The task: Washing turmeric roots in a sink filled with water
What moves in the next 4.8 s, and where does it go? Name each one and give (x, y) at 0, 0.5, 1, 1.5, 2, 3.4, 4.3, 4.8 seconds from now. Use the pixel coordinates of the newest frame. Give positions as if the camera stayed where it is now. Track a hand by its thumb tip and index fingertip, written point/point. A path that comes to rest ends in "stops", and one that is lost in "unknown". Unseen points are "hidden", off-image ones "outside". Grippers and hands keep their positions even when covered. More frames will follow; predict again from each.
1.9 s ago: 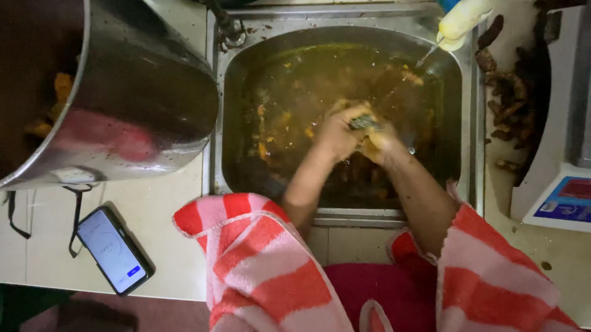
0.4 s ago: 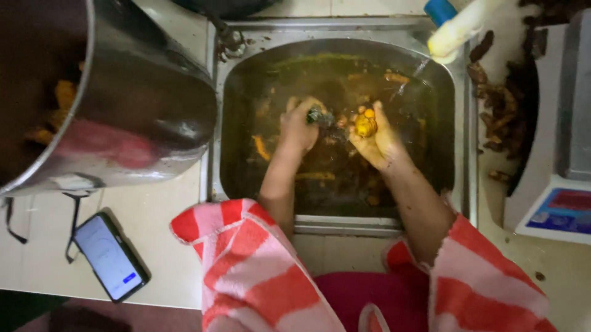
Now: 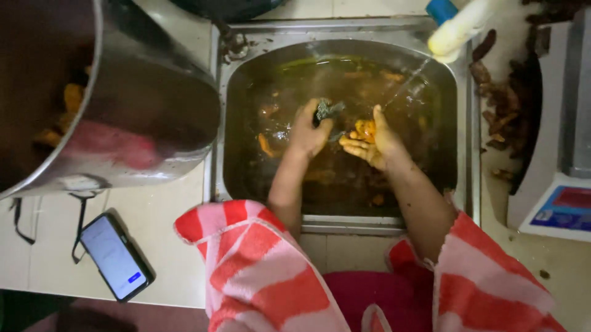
steel wool scrubber: (323, 112) (316, 109) (306, 123) (313, 131) (308, 129) (321, 169) (265, 118) (278, 127)
round knobby turmeric root: (366, 130) (360, 125) (347, 122) (341, 131) (343, 130) (356, 175) (406, 124) (374, 130)
pile of turmeric roots: (332, 129) (332, 129) (332, 129) (332, 129) (332, 129) (337, 163) (335, 158) (339, 149)
left hand: (329, 120)/(329, 102) (320, 117)/(311, 111) (313, 120)/(311, 110) (320, 139)/(312, 122) (318, 130)/(315, 133) (328, 181)/(317, 162) (275, 124)/(267, 102) (320, 144)/(307, 137)
right hand: (380, 106)/(356, 127) (375, 103)/(358, 113) (342, 136)/(347, 108) (333, 144)/(340, 118) (336, 142)/(341, 115) (353, 176)/(357, 171) (413, 113)/(414, 121) (391, 115)/(373, 135)

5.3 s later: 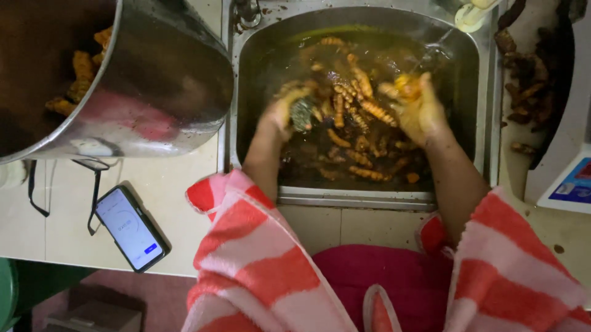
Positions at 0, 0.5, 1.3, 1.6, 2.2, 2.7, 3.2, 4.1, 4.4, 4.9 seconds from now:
steel wool scrubber: (301, 113) (305, 111) (312, 106) (279, 103) (302, 119) (323, 133) (306, 124) (312, 155) (306, 130) hidden
round knobby turmeric root: (407, 88) (404, 70) (399, 54) (425, 75) (382, 104) (399, 90) (426, 84) (394, 123) (423, 101) (432, 87)
pile of turmeric roots: (356, 118) (347, 99) (352, 84) (353, 98) (357, 121) (361, 119) (366, 111) (360, 117) (358, 99) (351, 86)
left hand: (307, 88)/(304, 84) (309, 70)/(293, 80) (318, 67)/(326, 80) (286, 100)/(280, 83) (342, 108)/(317, 120) (336, 104)/(341, 127) (316, 111)/(319, 98) (321, 137)/(322, 150) (310, 110)/(315, 121) (289, 127)/(269, 104)
right hand: (427, 73)/(400, 80) (412, 55)/(401, 81) (423, 29)/(378, 40) (439, 57)/(436, 64) (393, 84)/(370, 108) (415, 72)/(379, 99) (446, 65)/(418, 78) (402, 99)/(373, 128) (442, 85)/(405, 94) (437, 89)/(444, 79)

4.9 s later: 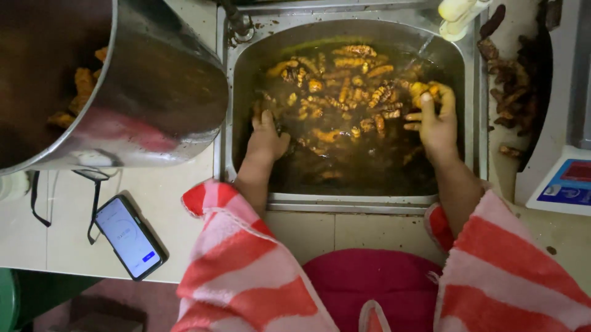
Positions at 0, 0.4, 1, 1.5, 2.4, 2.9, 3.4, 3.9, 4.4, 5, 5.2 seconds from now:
steel wool scrubber: hidden hidden hidden hidden hidden hidden hidden (353, 117) (338, 114) (291, 91) (300, 101)
round knobby turmeric root: (422, 93) (407, 116) stops
long orange turmeric root: hidden hidden hidden (386, 119) (373, 126) (362, 140) (374, 123) (369, 124) (356, 140) (343, 157) (341, 154)
left hand: (285, 134)/(266, 112) (310, 159)/(290, 113) (306, 151)/(290, 123) (298, 128)/(278, 115) (374, 122)/(366, 116) (372, 93)/(364, 89) (337, 100)/(322, 88) (365, 120)/(359, 107) (341, 131)/(336, 106) (301, 90)/(294, 84) (305, 92)/(298, 87)
right hand: (427, 95)/(433, 85) (330, 143)/(347, 117) (359, 129)/(371, 111) (395, 94)/(366, 94) (372, 96)/(364, 106) (358, 108)/(361, 132) (384, 98)/(373, 106) (374, 106)/(368, 114) (356, 127)/(356, 127) (342, 148)/(343, 131) (333, 168)/(332, 159)

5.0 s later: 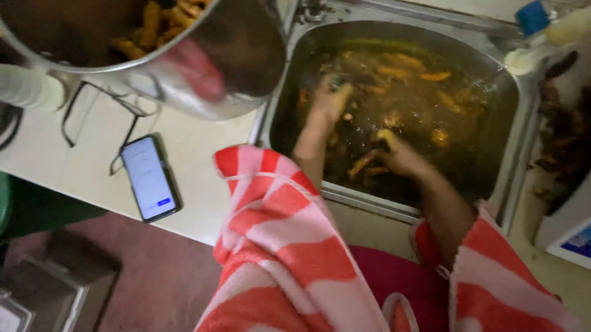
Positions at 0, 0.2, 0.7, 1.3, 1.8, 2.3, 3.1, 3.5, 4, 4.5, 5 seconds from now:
steel wool scrubber: (337, 83) (343, 95) (341, 94) (412, 99) (361, 117) (413, 103) (410, 96) (368, 109) (433, 143) (417, 132) (409, 97)
long orange turmeric root: (366, 161) (366, 158) (366, 147) (397, 157) (415, 137) (405, 148) (406, 131) (408, 126) (424, 114) (410, 110) (401, 132)
left hand: (348, 85)/(341, 78) (352, 88)/(345, 82) (344, 86)/(337, 82) (421, 104)/(413, 84) (365, 129)/(357, 102) (417, 111)/(408, 96) (405, 108)/(401, 85) (379, 117)/(367, 100) (437, 151)/(430, 134) (425, 135)/(415, 128) (409, 106)/(403, 93)
right hand: (368, 152)/(372, 137) (356, 169)/(355, 160) (363, 150)/(358, 144) (427, 107)/(404, 131) (438, 102)/(408, 118) (409, 108)/(403, 120) (405, 110)/(398, 111) (412, 111)/(401, 105) (426, 108)/(416, 104) (417, 106)/(413, 97) (404, 106)/(396, 98)

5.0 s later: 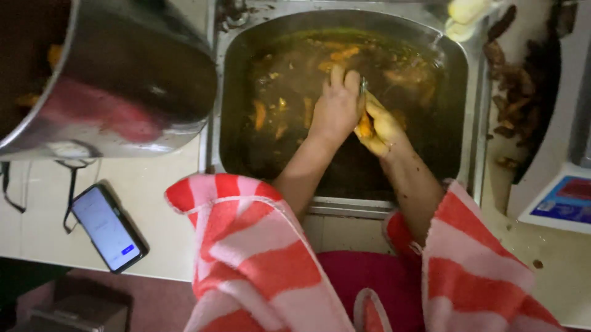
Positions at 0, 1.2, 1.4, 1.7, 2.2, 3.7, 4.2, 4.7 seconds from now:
steel wool scrubber: (361, 88) (363, 88) (393, 131) (389, 135) (378, 119) (378, 99) (366, 96) (355, 92)
long orange turmeric root: (366, 122) (372, 115) (383, 107) (386, 114) (389, 108) hidden (369, 114) (363, 122)
left hand: (363, 97)/(354, 84) (367, 94)/(356, 82) (396, 136)/(392, 116) (387, 136)/(385, 120) (380, 133)/(380, 105) (370, 99)/(370, 97) (325, 113)/(309, 103) (359, 101)/(352, 90)
right hand: (362, 95)/(353, 87) (372, 90)/(360, 93) (378, 83)/(367, 87) (387, 89)/(378, 94) (396, 95)/(386, 104) (369, 91)/(357, 96) (374, 92)/(358, 94) (367, 96)/(355, 97)

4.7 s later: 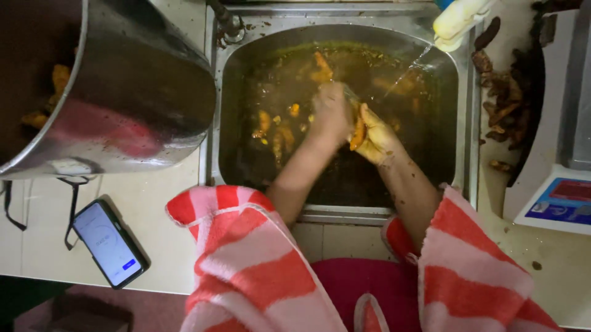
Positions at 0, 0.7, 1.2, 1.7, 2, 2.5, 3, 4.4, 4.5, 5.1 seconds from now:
steel wool scrubber: (349, 100) (366, 119) (366, 114) (365, 109) (357, 112) (314, 106) (358, 127) hidden hidden (265, 147)
long orange turmeric root: (357, 128) (370, 139) (356, 130) (365, 140) (363, 139) (363, 134) (365, 158) (348, 150) (346, 149) (395, 162)
left hand: (353, 108)/(346, 97) (365, 132)/(363, 115) (325, 103)/(318, 80) (368, 120)/(371, 97) (358, 120)/(363, 100) (307, 123)/(321, 111) (361, 134)/(357, 117) (345, 118)/(342, 111) (345, 111)/(338, 102) (276, 150)/(267, 134)
right hand: (360, 103)/(349, 104) (359, 101)/(350, 101) (361, 99)/(341, 116) (369, 96)/(348, 116) (376, 86)/(353, 114) (373, 94)/(354, 113) (357, 108)/(348, 121) (350, 133)/(345, 150) (346, 135)/(341, 149) (409, 145)/(374, 146)

